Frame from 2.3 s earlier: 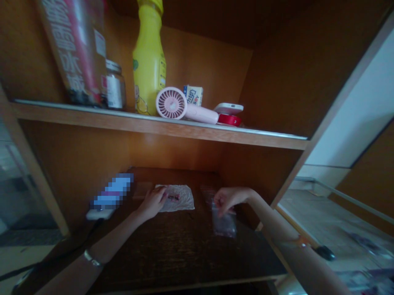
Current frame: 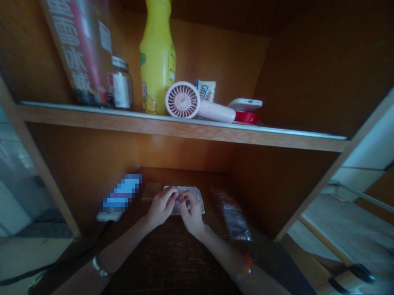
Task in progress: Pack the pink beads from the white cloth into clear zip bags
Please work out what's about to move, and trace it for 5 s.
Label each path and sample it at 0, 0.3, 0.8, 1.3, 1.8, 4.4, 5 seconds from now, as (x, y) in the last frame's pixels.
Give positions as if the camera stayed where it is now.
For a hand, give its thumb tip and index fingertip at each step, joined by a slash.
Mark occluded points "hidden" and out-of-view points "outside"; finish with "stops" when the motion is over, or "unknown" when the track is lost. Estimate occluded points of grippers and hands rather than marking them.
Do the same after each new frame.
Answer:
clear zip bag: (182, 201) (182, 201) (183, 199) (180, 197) (183, 200) (186, 194) (187, 194)
left hand: (176, 195)/(179, 198) (177, 198)/(181, 196) (178, 196)/(181, 196) (174, 193)/(175, 195) (176, 194)/(181, 191) (171, 201)/(173, 194) (164, 195)/(166, 191)
right hand: (181, 198)/(179, 201) (183, 198)/(180, 200) (184, 194)/(181, 199) (181, 197)/(179, 200) (181, 199)/(178, 199) (180, 197)/(191, 185) (179, 199)/(190, 184)

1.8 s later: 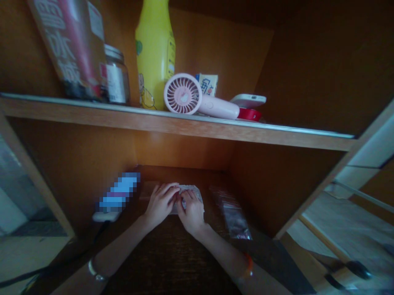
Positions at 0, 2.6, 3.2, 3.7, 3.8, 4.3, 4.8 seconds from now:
clear zip bag: (182, 199) (186, 193) (187, 193) (186, 193) (186, 193) (187, 192) (189, 192)
left hand: (175, 194)/(180, 191) (170, 200)/(172, 193) (163, 194)/(165, 190) (127, 211)/(134, 207) (127, 211)/(135, 209) (148, 206)/(157, 204) (169, 208)/(166, 199)
right hand: (180, 198)/(177, 198) (180, 196)/(191, 183) (178, 198)/(190, 183) unknown

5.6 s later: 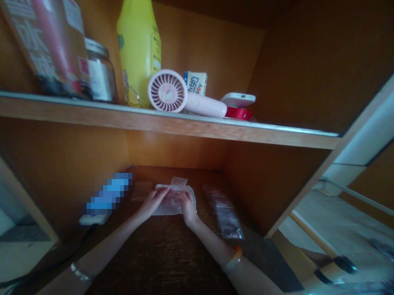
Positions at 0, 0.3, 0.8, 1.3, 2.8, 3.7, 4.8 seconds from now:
clear zip bag: (178, 187) (172, 188) (162, 194) (160, 191) (169, 178) (168, 180) (168, 181)
left hand: (169, 188)/(173, 191) (166, 191)/(168, 191) (163, 185)/(163, 186) (156, 181)/(157, 180) (170, 192)/(169, 193) stops

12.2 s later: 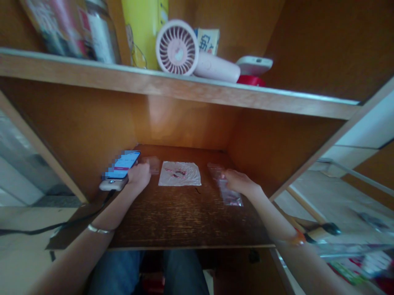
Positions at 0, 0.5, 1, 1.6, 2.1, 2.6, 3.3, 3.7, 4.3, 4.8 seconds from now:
clear zip bag: (230, 192) (231, 197) (223, 194) (180, 187) (178, 189) (181, 189) (181, 178) (181, 176) (182, 175) (189, 169)
left hand: (146, 169)/(146, 167) (154, 166)/(152, 164) (169, 167)/(168, 165) (181, 177)/(172, 177) (180, 175)/(176, 182) (186, 183)/(183, 190) (182, 180)/(179, 187) (178, 177)/(180, 184) (175, 175)/(177, 180) (174, 175)/(180, 177)
right hand: (228, 182)/(220, 180) (230, 188)/(224, 184) (224, 181)/(223, 182) (180, 177)/(179, 176) (181, 179)/(182, 183) (180, 177)/(182, 179) (183, 176)/(182, 184) (182, 181)/(182, 186) (181, 180)/(184, 188) (182, 180)/(182, 184)

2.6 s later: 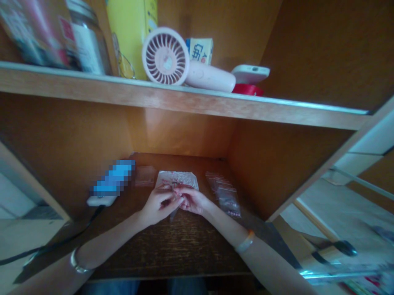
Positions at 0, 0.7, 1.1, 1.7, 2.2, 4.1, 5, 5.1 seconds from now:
clear zip bag: (175, 206) (175, 194) (176, 191) (177, 190) (184, 182) (185, 176) (173, 170) (176, 168)
left hand: (182, 198)/(179, 206) (176, 195)/(174, 203) (173, 191)/(175, 199) (170, 188)/(172, 194) (168, 188)/(175, 191) (177, 192)/(177, 177) (170, 178)/(170, 178) (171, 179)/(171, 181)
right hand: (175, 190)/(177, 193) (178, 191)/(177, 199) (176, 195)/(178, 201) (176, 195)/(179, 204) (177, 195)/(177, 199) (185, 187)/(191, 172) (181, 181)/(180, 184) (183, 180)/(182, 182)

